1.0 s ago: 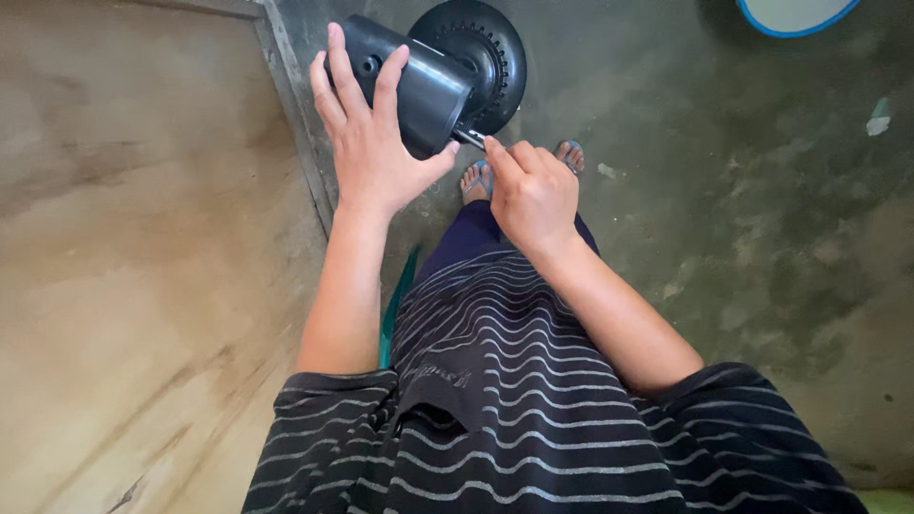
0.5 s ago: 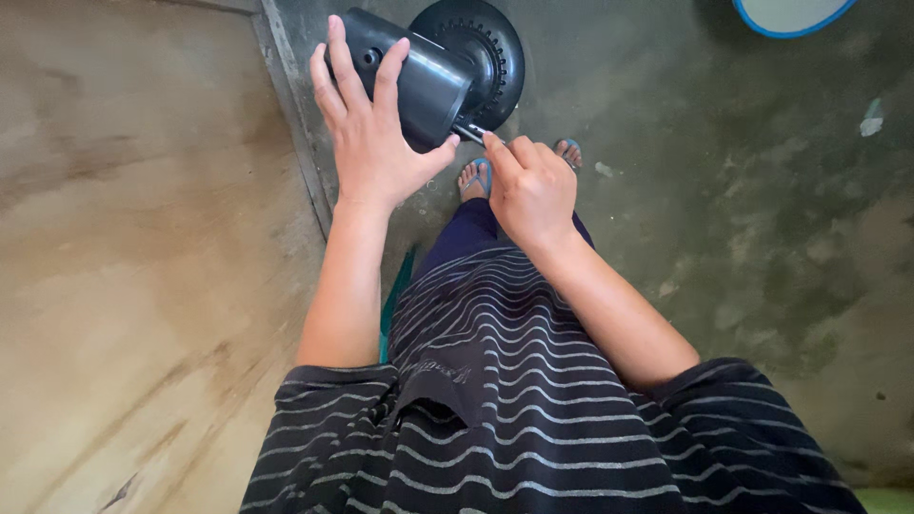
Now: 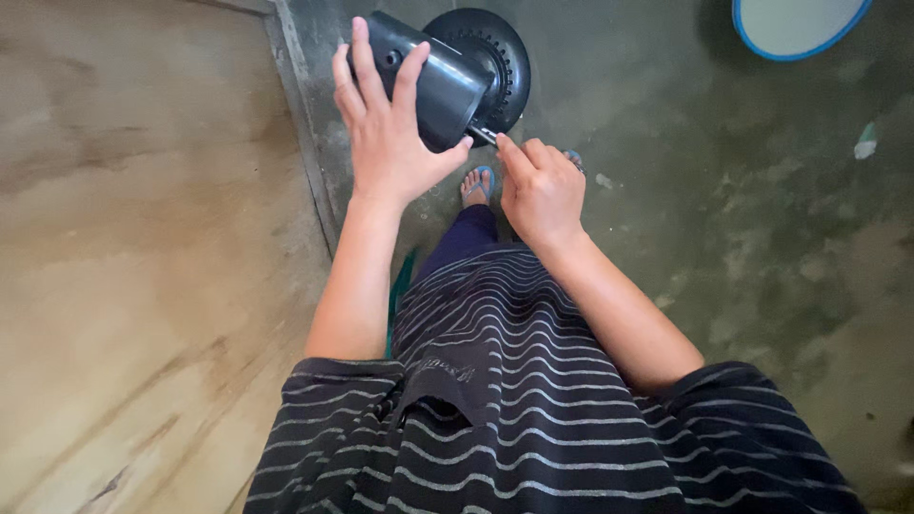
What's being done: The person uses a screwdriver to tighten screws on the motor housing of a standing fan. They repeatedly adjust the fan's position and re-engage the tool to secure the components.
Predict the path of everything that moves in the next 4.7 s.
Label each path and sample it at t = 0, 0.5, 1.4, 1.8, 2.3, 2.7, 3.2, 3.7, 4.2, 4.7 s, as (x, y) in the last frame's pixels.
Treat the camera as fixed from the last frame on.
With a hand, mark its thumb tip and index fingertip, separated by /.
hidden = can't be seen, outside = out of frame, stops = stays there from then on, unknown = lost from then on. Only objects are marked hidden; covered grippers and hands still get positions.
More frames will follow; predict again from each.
black standing fan without blades: (457, 89) (447, 121) (439, 118) (438, 87) (484, 154) (489, 147) (480, 157) (464, 143) (457, 139) (457, 134)
metal T-handle screwdriver: hidden hidden (512, 221) (516, 307) (530, 266) (527, 247) (533, 254) (509, 239) (500, 236) (490, 210)
left hand: (462, 141)/(421, 44) (459, 151)/(420, 65) (430, 152)/(396, 45) (425, 102)/outside (487, 187)/(497, 86) (475, 175)/(487, 81) (463, 186)/(475, 96) (447, 172)/(455, 77) (437, 169)/(444, 72) (435, 165)/(442, 66)
right hand: (505, 159)/(498, 137) (504, 155)/(500, 154) (470, 174)/(460, 181) (504, 263)/(485, 258) (503, 285)/(530, 245) (514, 257)/(529, 232) (520, 259)/(528, 236) (508, 249)/(507, 227) (497, 244)/(496, 221) (499, 250)/(504, 213)

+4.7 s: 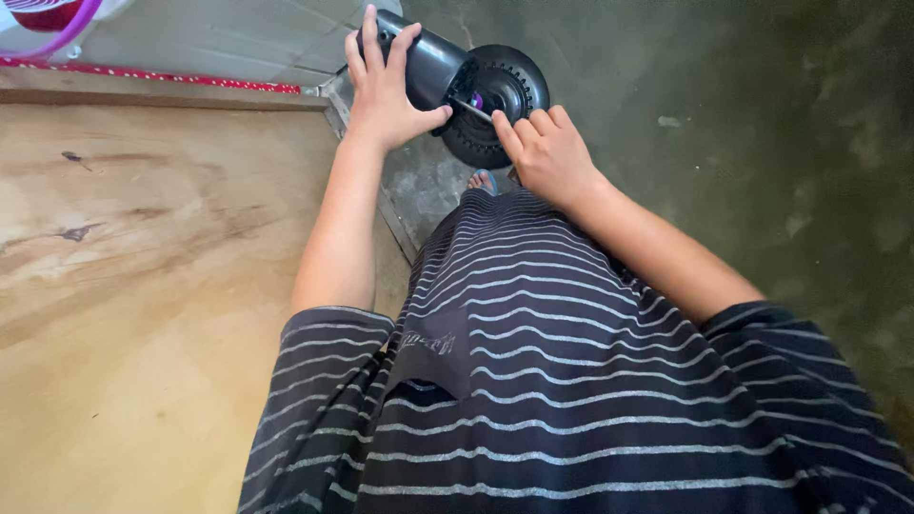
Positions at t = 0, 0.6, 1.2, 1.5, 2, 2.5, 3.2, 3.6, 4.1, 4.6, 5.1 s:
metal T-handle screwdriver: (488, 119) (502, 132) (513, 136) (517, 136) (502, 125) (510, 127) (518, 115) (519, 111) (497, 102) (495, 114) (502, 125)
right hand: (515, 159)/(498, 112) (509, 125)/(502, 132) (521, 167)/(562, 89) (521, 163)/(550, 100) (513, 138)/(498, 110) (501, 132)/(486, 138) (536, 104)/(559, 75) (531, 116)/(561, 67) (523, 115)/(506, 103) (496, 125)/(487, 110) (509, 106)/(481, 116)

